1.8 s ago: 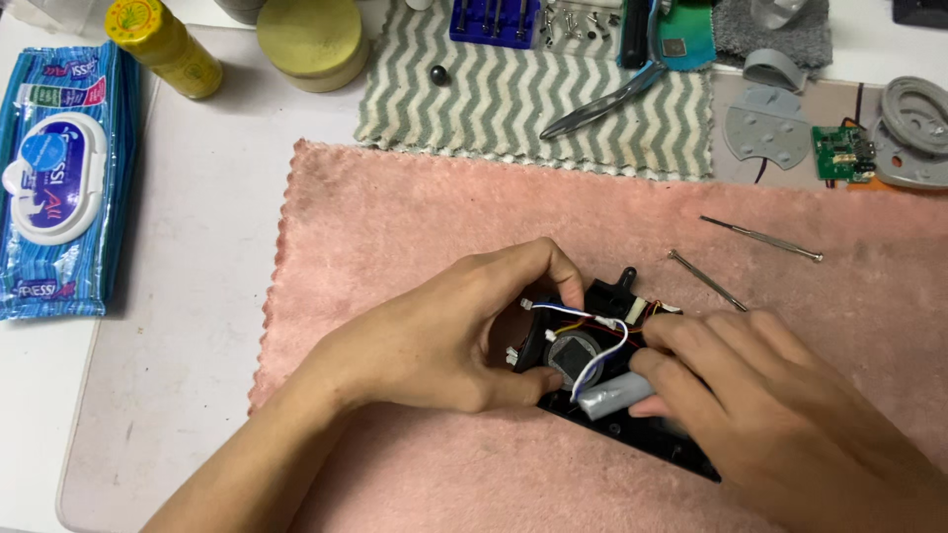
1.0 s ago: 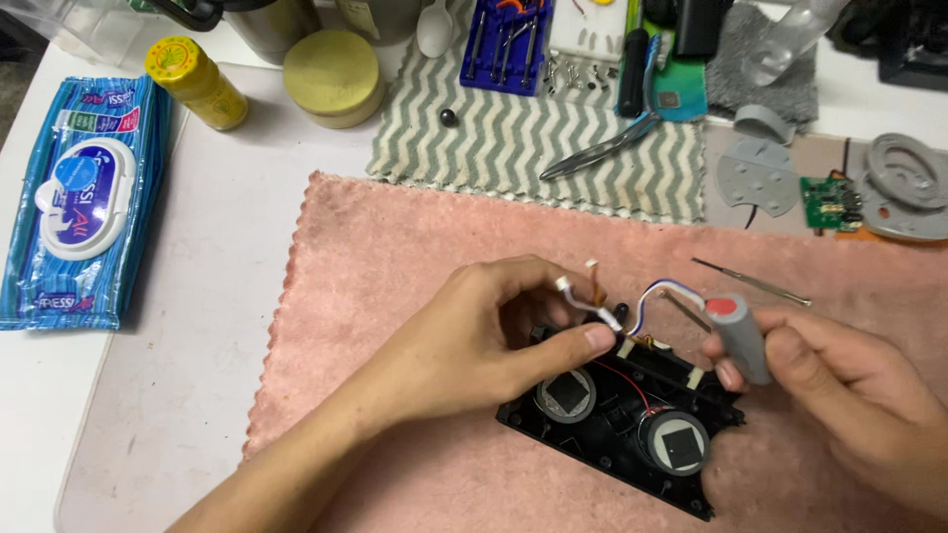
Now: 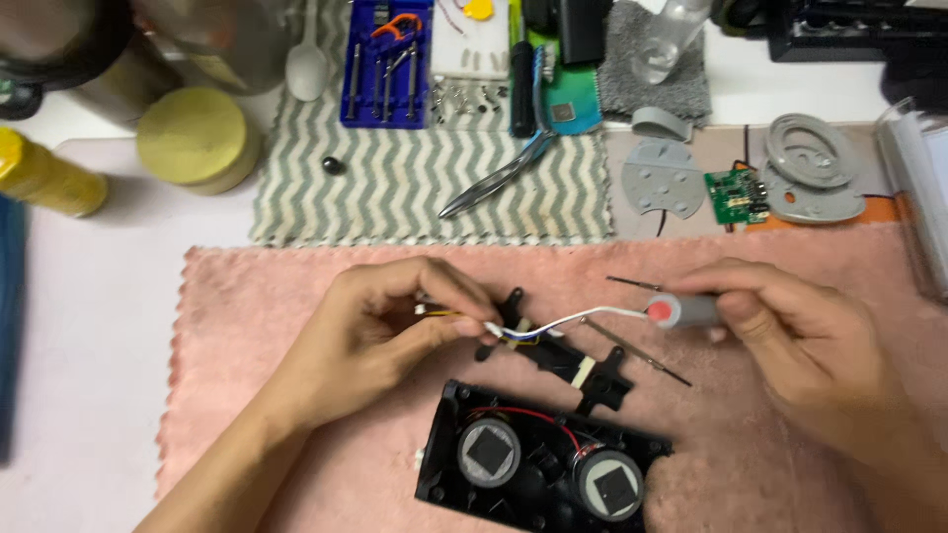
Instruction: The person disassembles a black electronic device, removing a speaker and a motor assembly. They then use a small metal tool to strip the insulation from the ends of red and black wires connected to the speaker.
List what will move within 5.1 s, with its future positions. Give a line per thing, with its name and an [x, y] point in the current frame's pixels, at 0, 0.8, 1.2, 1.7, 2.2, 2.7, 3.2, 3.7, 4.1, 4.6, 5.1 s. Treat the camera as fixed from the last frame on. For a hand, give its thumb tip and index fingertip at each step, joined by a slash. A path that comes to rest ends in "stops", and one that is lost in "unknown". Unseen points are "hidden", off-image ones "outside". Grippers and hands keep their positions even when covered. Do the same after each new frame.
grey cylindrical battery with wires: [686, 311] [675, 354] [659, 370] [621, 398] [605, 416] [600, 426] [599, 417] [640, 381] [637, 384] [645, 387] [652, 394]
black plastic bracket with tape bands: [555, 355] [545, 347] [547, 336] [549, 325] [544, 328] [549, 327] [544, 329] [549, 324] [541, 350] [532, 366] [540, 371]
left hand: [476, 325]/[478, 332] [465, 338]/[468, 327] [523, 352]/[515, 303] [573, 415]/[569, 399] [587, 444]/[591, 419] [581, 450]/[582, 434] [581, 435]/[586, 416] [551, 379]/[549, 384] [489, 326]/[493, 287] [495, 359]/[493, 318] [494, 362]/[497, 327]
right hand: [728, 294]/[678, 288] [710, 334]/[677, 341] [693, 359]/[651, 336] [665, 384]/[624, 362] [657, 393]/[622, 379] [659, 400]/[616, 391] [651, 393]/[619, 383] [689, 358]/[655, 339] [684, 358]/[648, 344] [700, 358]/[665, 347] [709, 359]/[676, 352]

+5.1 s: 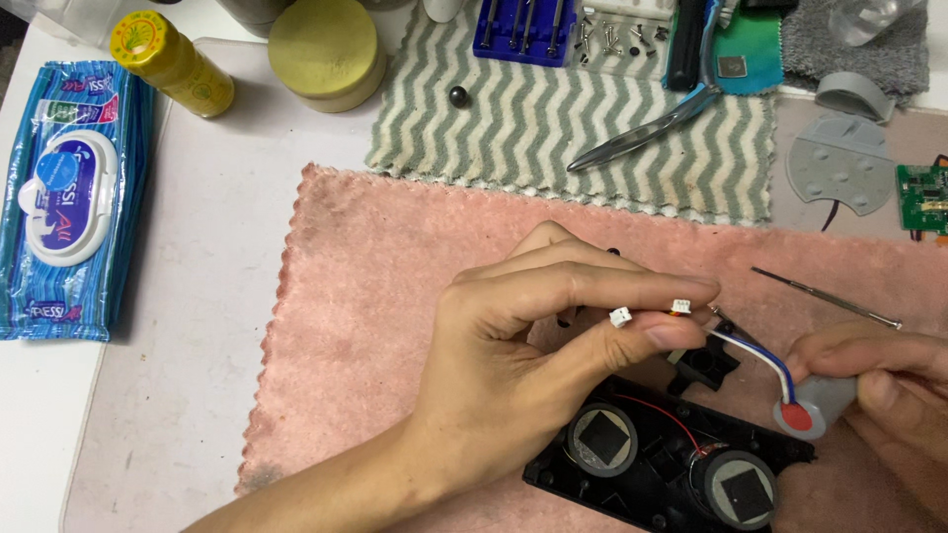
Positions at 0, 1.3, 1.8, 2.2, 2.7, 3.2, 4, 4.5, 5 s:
grey cylindrical battery with wires: [815, 406] [849, 320] [824, 310] stops
black plastic bracket with tape bands: [689, 352] [665, 332] [647, 308] stops
black plastic speaker housing: [667, 465] [667, 465] [667, 465] [663, 463] [663, 466] [649, 451] [640, 453] [657, 464] [660, 455]
left hand: [686, 331]/[698, 292] [633, 326]/[625, 284] [480, 410]/[545, 377] [509, 466]/[586, 387] [510, 443]/[588, 383] [489, 447]/[591, 324] [485, 444]/[580, 373] [504, 430]/[546, 393] [536, 456]/[567, 416]
right hand: [869, 381]/[820, 365] [842, 330]/[837, 297] unknown

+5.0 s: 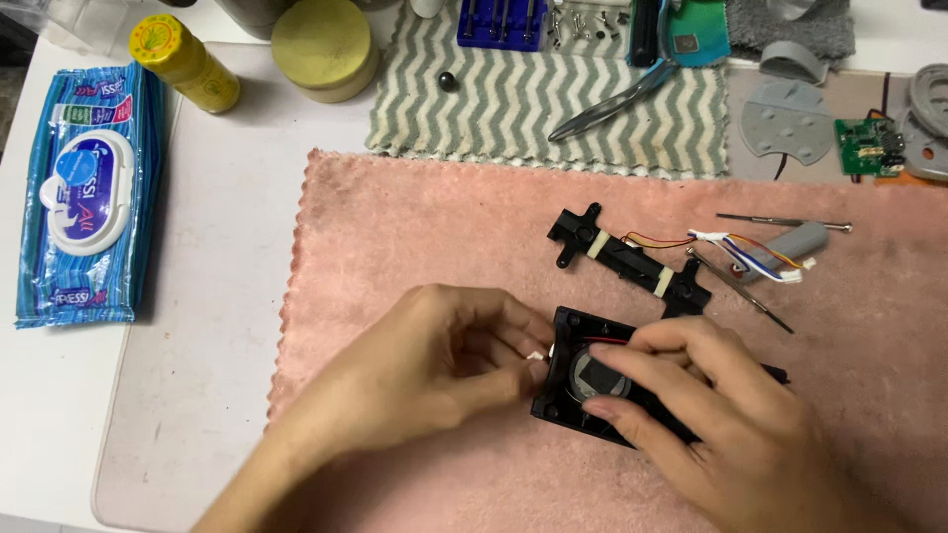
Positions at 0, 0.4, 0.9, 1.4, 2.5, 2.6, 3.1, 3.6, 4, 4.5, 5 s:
black plastic speaker housing: [649, 388] [655, 396] [662, 400] [665, 405] [646, 416] [644, 417] [637, 434] [636, 437] [629, 427] [628, 437] [653, 471]
round black speaker: [598, 375] [601, 387] [607, 389] [611, 394] hidden hidden [591, 440] stops
left hand: [538, 382]/[563, 350] [547, 356]/[556, 347] [544, 364]/[559, 345] [539, 373]/[548, 349] [557, 512]/[574, 344] [568, 514]/[573, 357] [559, 512]/[564, 396] [557, 504]/[569, 382] [574, 428]/[556, 376] [573, 425]/[543, 368] [579, 418]/[569, 383]
right hand: [597, 407]/[601, 348] [598, 418]/[600, 363] [609, 420]/[607, 365] [609, 420]/[611, 369] [595, 392]/[597, 385] [602, 399]/[604, 394] [634, 409]/[639, 399] [642, 408]/[654, 395] [599, 423]/[621, 445] [601, 409]/[591, 363] [622, 394]/[598, 371]

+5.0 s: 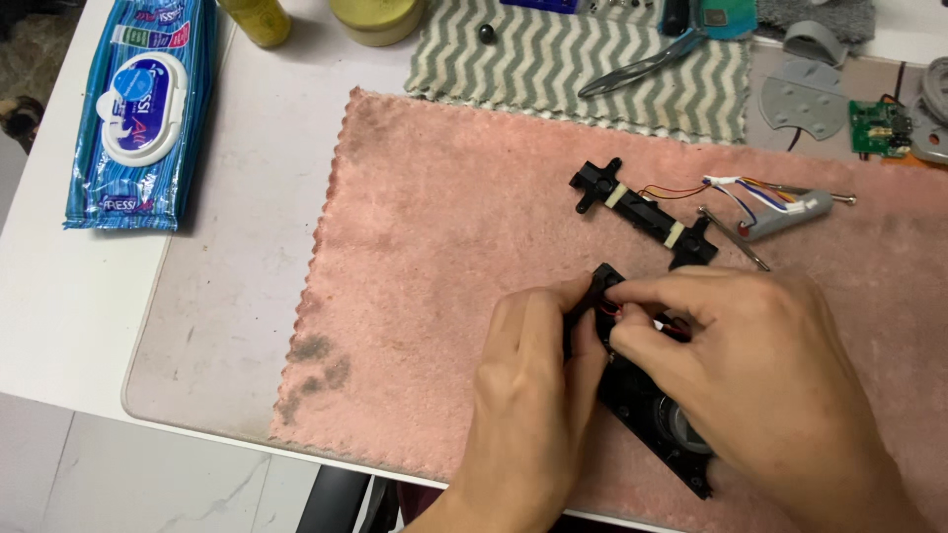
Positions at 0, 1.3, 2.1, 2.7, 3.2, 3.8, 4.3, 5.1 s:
black plastic speaker housing: [655, 382] [638, 392] [631, 392] [607, 330] [597, 314] [543, 288] [511, 285] [520, 278]
round speaker with red and black wires: [681, 423] [681, 423] [681, 423] [657, 366] [672, 332] [754, 356] [721, 363] [714, 374]
left hand: [593, 323]/[586, 295] [580, 334]/[577, 311] [571, 326]/[580, 303] [540, 287]/[537, 261] [520, 275]/[517, 250] [486, 251]/[479, 220] [463, 232]/[446, 196] [684, 330]/[689, 318]
right hand: [631, 318]/[610, 301] [639, 339]/[613, 315] [638, 328]/[620, 322] [714, 341]/[696, 290] [915, 356]/[864, 292] outside outside/[931, 277] [891, 314]/[887, 275]

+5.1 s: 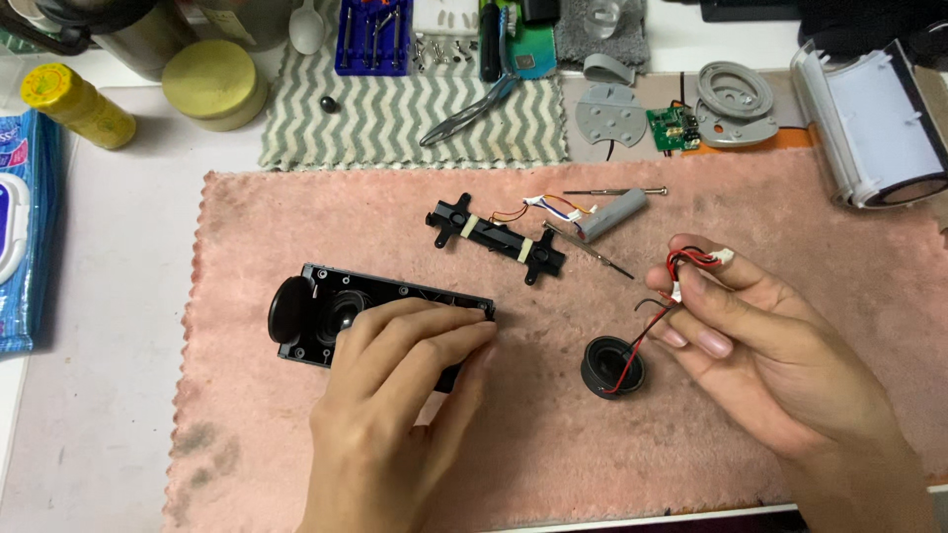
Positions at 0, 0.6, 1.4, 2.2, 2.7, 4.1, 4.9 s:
round speaker with red and black wires: [612, 366] [635, 346] [692, 428] [672, 408] [733, 378] [692, 435] [698, 432]
left hand: [488, 343]/[489, 332] [636, 387]/[633, 312] [714, 425]/[730, 376] [701, 404]/[701, 362] [749, 397]/[723, 334] [622, 329]/[625, 324] [659, 367]/[666, 344]
right hand: [689, 285]/[680, 253] [779, 228]/[788, 217] [836, 237]/[864, 200] [740, 336]/[678, 317] [712, 348]/[683, 335] [638, 389]/[629, 335] [677, 325]/[661, 331]

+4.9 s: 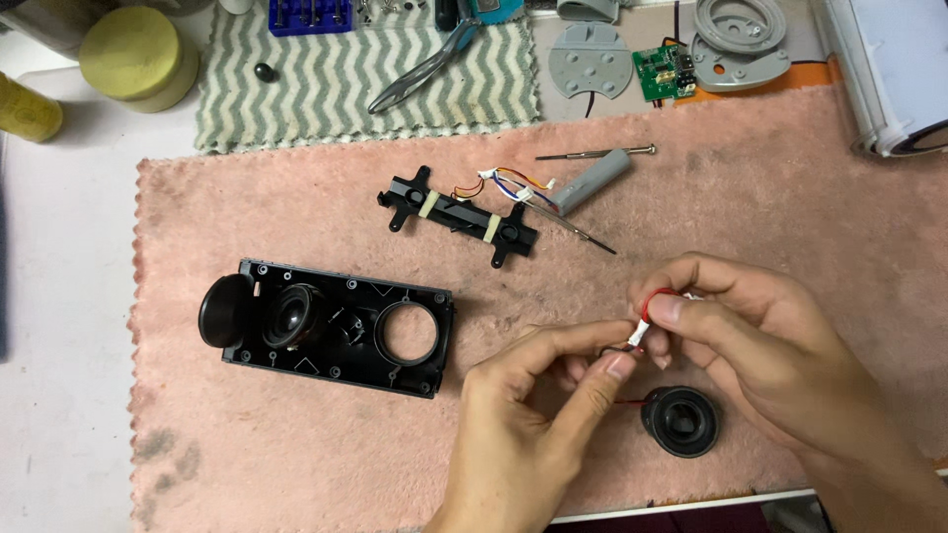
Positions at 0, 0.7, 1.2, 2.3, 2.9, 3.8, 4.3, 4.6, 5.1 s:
left hand: [628, 363]/[637, 335] [613, 377]/[602, 355] [632, 386]/[614, 350] [556, 350]/[597, 321] [614, 379]/[605, 320] [599, 366]/[608, 357] [609, 373]/[598, 330] [599, 353]/[614, 339] [618, 383]/[615, 373]
right hand: [659, 305]/[641, 313] [665, 354]/[636, 336] [653, 345]/[646, 351] [648, 326]/[645, 322] [665, 346]/[662, 253] [652, 301]/[636, 327] [629, 324]/[630, 331] [626, 353]/[635, 378] [622, 393]/[669, 420]

